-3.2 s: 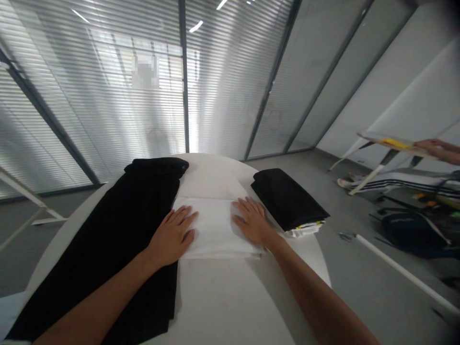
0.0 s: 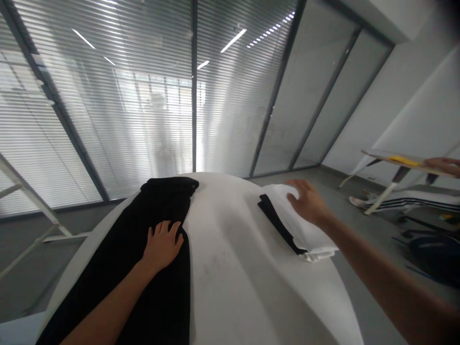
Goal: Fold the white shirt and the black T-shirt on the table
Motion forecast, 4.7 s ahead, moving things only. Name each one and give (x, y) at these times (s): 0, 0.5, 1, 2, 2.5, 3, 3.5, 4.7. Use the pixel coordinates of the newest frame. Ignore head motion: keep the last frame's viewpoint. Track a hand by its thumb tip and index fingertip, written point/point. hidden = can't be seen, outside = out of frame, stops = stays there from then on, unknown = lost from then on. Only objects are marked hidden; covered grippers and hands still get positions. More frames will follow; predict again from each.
folded white shirt: (299, 218) (309, 220) stops
black T-shirt with pink lettering: (138, 264) (138, 264) (138, 264) (140, 274) (150, 277) (156, 274) (158, 272) (180, 274)
left hand: (180, 234)/(180, 223) (180, 234)/(180, 223) (180, 233)/(180, 223) (172, 236)/(175, 238) (204, 220)/(209, 221) (154, 221)/(142, 223) (163, 221)/(161, 221) (184, 218)/(188, 215)
right hand: (289, 193)/(285, 183) (228, 230)/(226, 217) unknown

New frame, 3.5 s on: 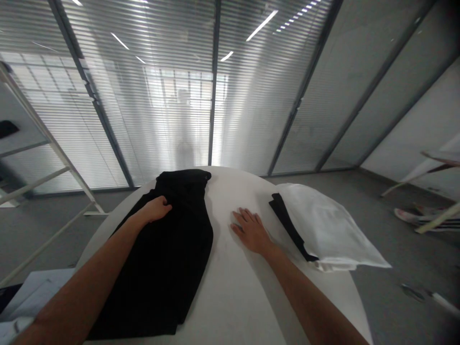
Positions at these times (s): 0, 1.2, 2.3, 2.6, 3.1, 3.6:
black T-shirt with pink lettering: (162, 251) (180, 256) (186, 259) (188, 260) (190, 253) (195, 243)
left hand: (170, 207)/(169, 207) (190, 207)/(194, 205) (186, 210)/(186, 201) (188, 219)/(187, 207) (186, 197)/(186, 194) (188, 192)/(186, 185)
right hand: (233, 225)/(233, 213) (232, 223)/(238, 211) (220, 244)/(214, 227) (231, 254)/(220, 233) (202, 223)/(199, 212) (199, 201)/(209, 189)

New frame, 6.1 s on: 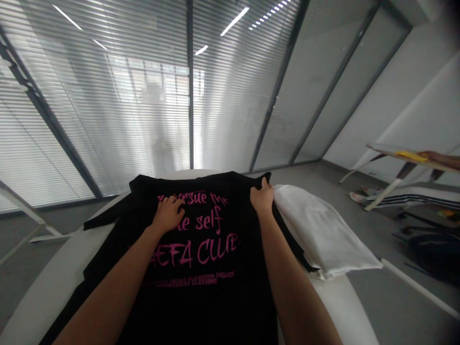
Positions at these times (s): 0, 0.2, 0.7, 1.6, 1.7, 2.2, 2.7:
black T-shirt with pink lettering: (188, 265) (187, 266) (187, 268) (180, 299) (181, 297) (189, 276) (191, 277)
left hand: (181, 209)/(184, 204) (181, 208)/(184, 203) (182, 213)/(182, 208) (173, 237)/(169, 246) (170, 219)/(168, 227) (163, 199)/(158, 194) (171, 202)/(164, 193)
right hand: (254, 188)/(263, 178) (247, 190)/(250, 181) (204, 215)/(207, 204) (211, 260)/(211, 245) (212, 232)/(214, 231) (229, 195)/(229, 191) (204, 205)/(205, 196)

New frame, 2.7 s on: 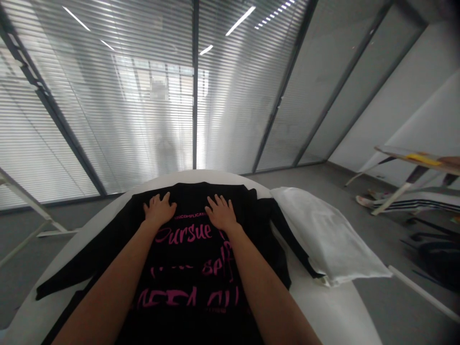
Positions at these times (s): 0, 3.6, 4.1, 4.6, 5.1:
left hand: (174, 202)/(168, 193) (103, 190)/(96, 176) (104, 197)/(105, 177) (152, 197)/(160, 178) (166, 195)/(170, 190)
right hand: (207, 205)/(208, 196) (215, 204)/(218, 195) stops

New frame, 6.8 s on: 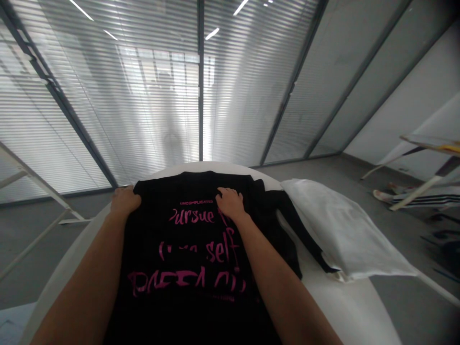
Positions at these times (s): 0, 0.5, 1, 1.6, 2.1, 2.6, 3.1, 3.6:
right hand: (218, 195)/(217, 189) (230, 190)/(228, 184) (262, 187)/(264, 193) (261, 185)/(262, 175) unknown

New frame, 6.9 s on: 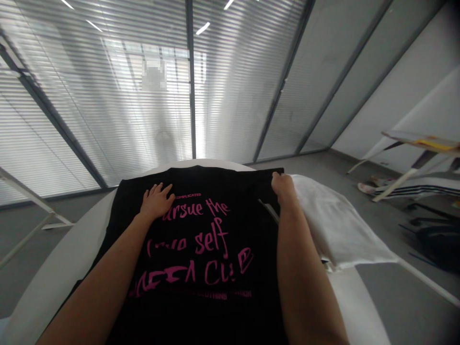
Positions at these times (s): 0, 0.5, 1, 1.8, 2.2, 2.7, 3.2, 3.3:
right hand: (277, 173)/(273, 177) (275, 170)/(274, 165) (277, 170)/(274, 166) (246, 192)/(241, 185) (247, 198)/(250, 196) (252, 191)/(254, 194) (251, 195)/(254, 196) (251, 195)/(254, 195)

